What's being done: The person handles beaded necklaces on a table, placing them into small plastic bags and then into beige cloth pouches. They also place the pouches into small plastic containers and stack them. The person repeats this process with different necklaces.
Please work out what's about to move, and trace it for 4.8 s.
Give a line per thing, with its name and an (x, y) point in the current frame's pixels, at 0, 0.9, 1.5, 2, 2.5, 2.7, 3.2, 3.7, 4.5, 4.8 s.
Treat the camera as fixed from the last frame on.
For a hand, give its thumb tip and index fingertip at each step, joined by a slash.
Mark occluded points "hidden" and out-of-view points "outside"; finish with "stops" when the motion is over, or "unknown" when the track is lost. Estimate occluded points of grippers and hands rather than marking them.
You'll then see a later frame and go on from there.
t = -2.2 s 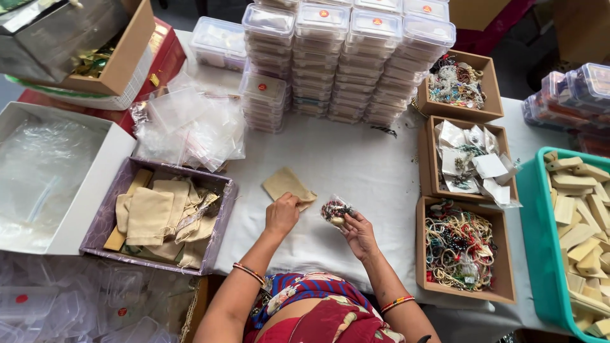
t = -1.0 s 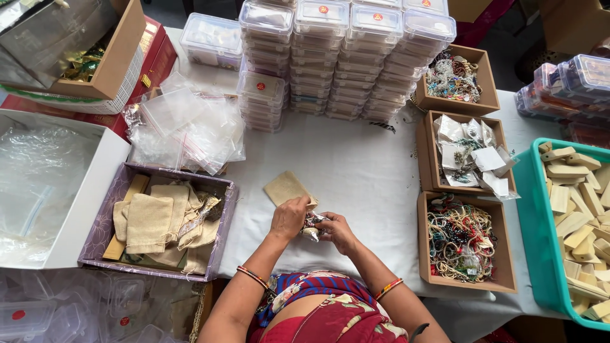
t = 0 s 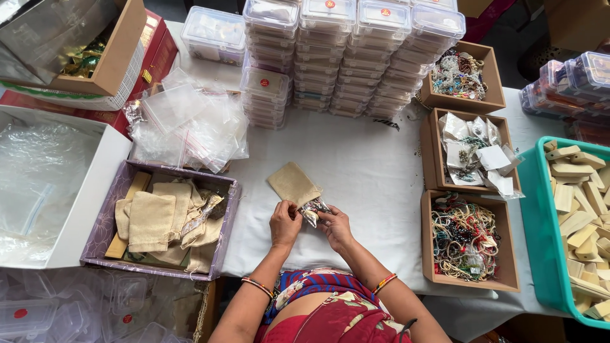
beige cloth drawstring pouch: (294, 185) (300, 183) (316, 180) (314, 185) (332, 192) (331, 195) (329, 208) (341, 226) (341, 220) (335, 188)
beaded necklace in small plastic bag: (314, 212) (322, 211) (338, 202) (339, 195) (344, 200) (337, 207) (335, 200) (342, 210) hidden hidden
left hand: (296, 211)/(294, 206) (311, 207)/(312, 202) (327, 211)/(331, 203) (329, 204)/(329, 198) (340, 221)/(324, 183) (336, 233)/(331, 183) (336, 216)/(330, 203) (339, 232)/(334, 193) (332, 209)/(332, 208) (316, 200)/(320, 197)
right hand: (320, 212)/(319, 204) (318, 211)/(319, 202) (333, 202)/(336, 191) (333, 196)/(336, 184) (342, 215)/(342, 195) (336, 226)/(337, 201) (337, 214)/(343, 203) (344, 223)/(347, 221) (349, 223)/(356, 206) (348, 210)/(342, 209)

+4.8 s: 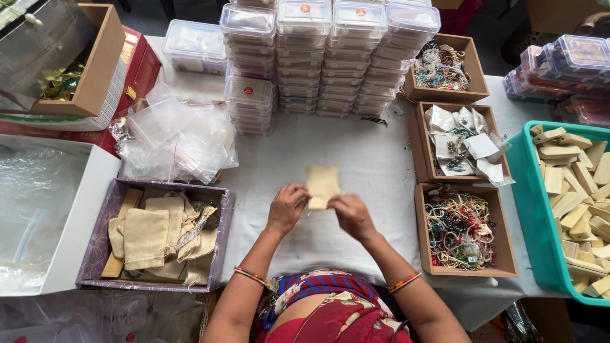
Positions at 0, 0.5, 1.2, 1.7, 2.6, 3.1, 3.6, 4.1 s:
beige cloth drawstring pouch: (322, 186) (308, 194) (311, 187) (310, 184) (311, 185) (310, 184) (321, 169) (315, 168)
left hand: (304, 199)/(307, 195) (288, 213)/(287, 210) (304, 207)/(309, 199) (308, 216)/(320, 195) (304, 216)/(307, 208) (304, 207)/(305, 202) (311, 153)/(313, 147) (311, 186)/(316, 184)
right hand: (336, 206)/(330, 205) (330, 211)/(329, 208) (319, 210)/(315, 206) (312, 211)/(314, 205) (319, 219)/(313, 204) (317, 208)/(312, 199) (328, 166)/(324, 161) (332, 185)/(325, 182)

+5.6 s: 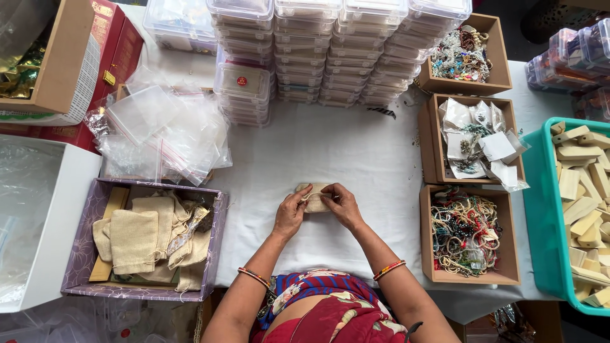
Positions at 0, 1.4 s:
beige cloth drawstring pouch: (315, 197) (322, 230)
left hand: (307, 203)/(312, 187) (313, 217)/(318, 221)
right hand: (322, 197)/(323, 192) (324, 240)/(320, 225)

